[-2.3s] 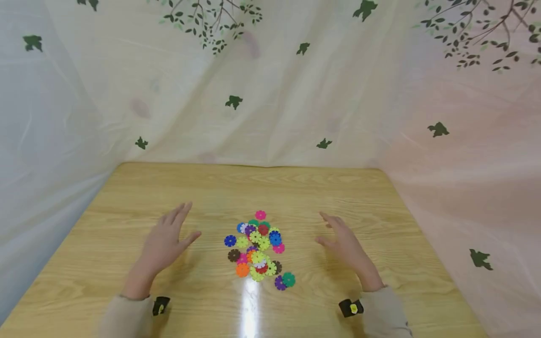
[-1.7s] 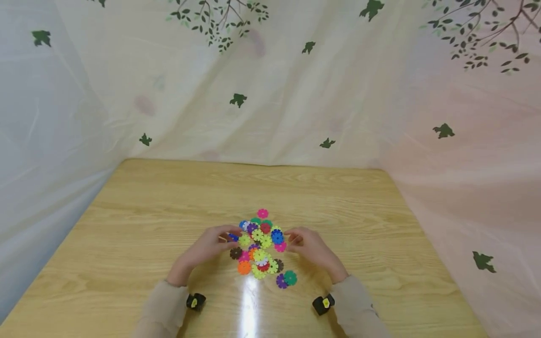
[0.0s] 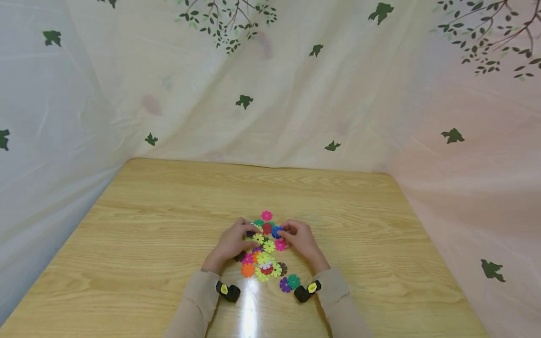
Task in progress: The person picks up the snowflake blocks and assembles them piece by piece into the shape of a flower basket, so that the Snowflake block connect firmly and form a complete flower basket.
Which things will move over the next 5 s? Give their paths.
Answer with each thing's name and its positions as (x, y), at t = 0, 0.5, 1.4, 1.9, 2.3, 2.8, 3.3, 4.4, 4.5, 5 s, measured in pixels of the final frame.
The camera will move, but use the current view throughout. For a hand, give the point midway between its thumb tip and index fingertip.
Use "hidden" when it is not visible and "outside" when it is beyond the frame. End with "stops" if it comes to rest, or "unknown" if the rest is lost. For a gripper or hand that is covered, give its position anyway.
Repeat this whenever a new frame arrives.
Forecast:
light blue snowflake block: (277, 232) (277, 233) (271, 234) (270, 236) stops
right hand: (279, 231) (277, 231) (272, 235) (270, 237) (269, 240) (266, 241) (265, 243) (267, 239) stops

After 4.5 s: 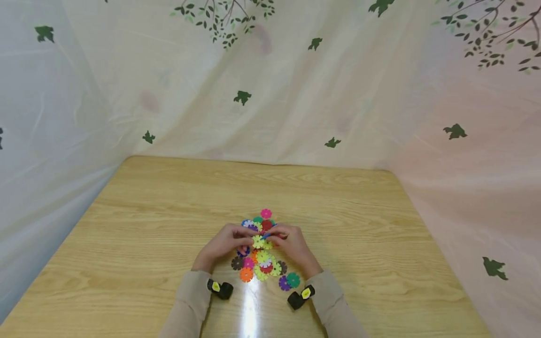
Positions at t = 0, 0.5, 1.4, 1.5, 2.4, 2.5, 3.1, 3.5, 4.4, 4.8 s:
light blue snowflake block: (266, 236) (266, 235) (257, 228) (257, 228) (258, 229) (258, 230) (260, 229) stops
yellow snowflake block: (266, 245) (266, 245) (266, 245) (266, 245) (268, 244) (269, 243) (270, 238) (270, 236) stops

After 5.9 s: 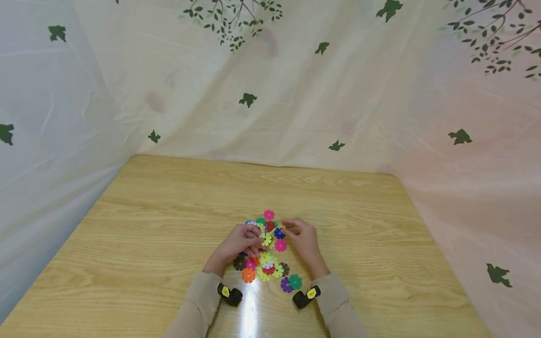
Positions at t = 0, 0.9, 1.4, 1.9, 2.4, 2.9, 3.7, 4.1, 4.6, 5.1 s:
yellow snowflake block: (272, 232) (269, 224) (270, 226) (271, 228) (271, 227) (272, 225) (269, 227) (266, 224) stops

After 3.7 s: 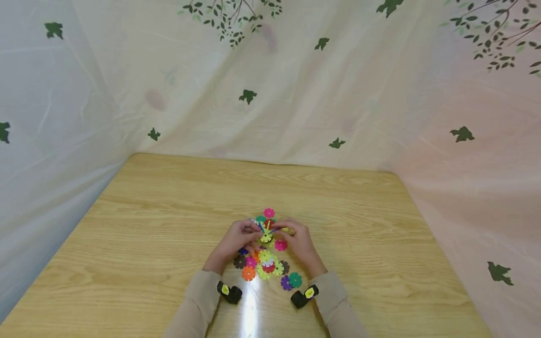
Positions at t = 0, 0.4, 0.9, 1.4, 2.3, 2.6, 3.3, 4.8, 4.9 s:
dark blue snowflake block: (274, 230) hidden hidden hidden hidden hidden hidden (258, 231) (257, 231)

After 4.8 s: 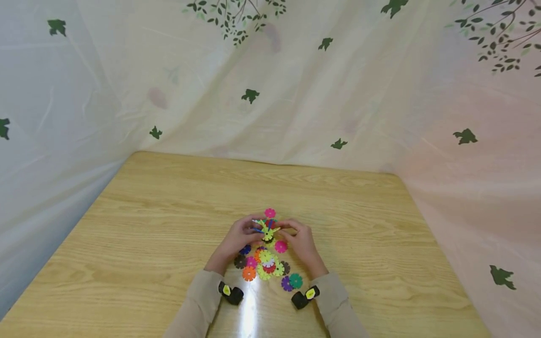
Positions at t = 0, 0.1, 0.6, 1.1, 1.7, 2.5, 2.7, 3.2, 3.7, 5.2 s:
yellow snowflake block: (276, 230) (275, 228) (267, 222) (268, 222) (272, 223) (275, 226) (276, 228) (276, 225) (275, 226) (270, 223)
pink snowflake block: (281, 247) (281, 247) (281, 247) (282, 245) (282, 230) (280, 232) (280, 234) (281, 231) (279, 231) (276, 228)
right hand: (277, 228) (278, 227) (282, 239) (281, 244) (282, 230) (280, 234) (280, 234) (280, 231) (280, 232) (271, 242)

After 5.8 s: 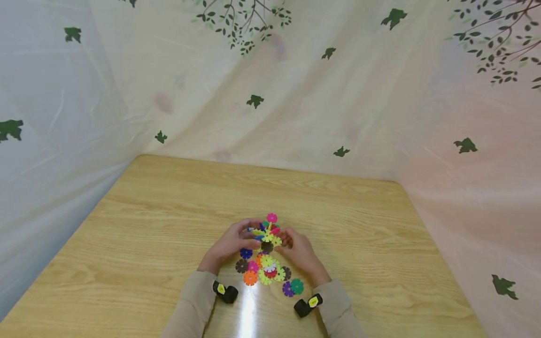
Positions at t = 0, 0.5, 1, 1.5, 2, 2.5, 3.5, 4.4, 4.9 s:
yellow snowflake block: (268, 237) (268, 234) (268, 235) (268, 237) (269, 237) (270, 238) (271, 239) (252, 228) (253, 229)
yellow snowflake block: (258, 233) (258, 232) (258, 232) (258, 234) (259, 234) (260, 235) (262, 241) (243, 232) (245, 232)
dark blue snowflake block: (260, 238) (260, 238) (260, 239) (261, 241) (261, 241) (262, 243) (265, 247) (248, 237) (249, 239)
yellow snowflake block: (270, 227) (269, 225) (268, 225) (269, 227) (270, 228) (272, 228) (267, 230) (247, 220) (248, 221)
pink snowflake block: (276, 231) (275, 229) (274, 228) (275, 231) (275, 231) (277, 231) (273, 229) (253, 219) (254, 219)
yellow snowflake block: (276, 241) (280, 236) (278, 235) (278, 239) (278, 239) (279, 239) (280, 235) (259, 221) (260, 223)
left hand: (263, 232) (264, 233) (264, 232) (264, 235) (264, 235) (265, 236) (267, 236) (248, 226) (248, 226)
right hand: (276, 242) (282, 236) (281, 237) (279, 241) (279, 241) (280, 241) (282, 234) (270, 251) (266, 259)

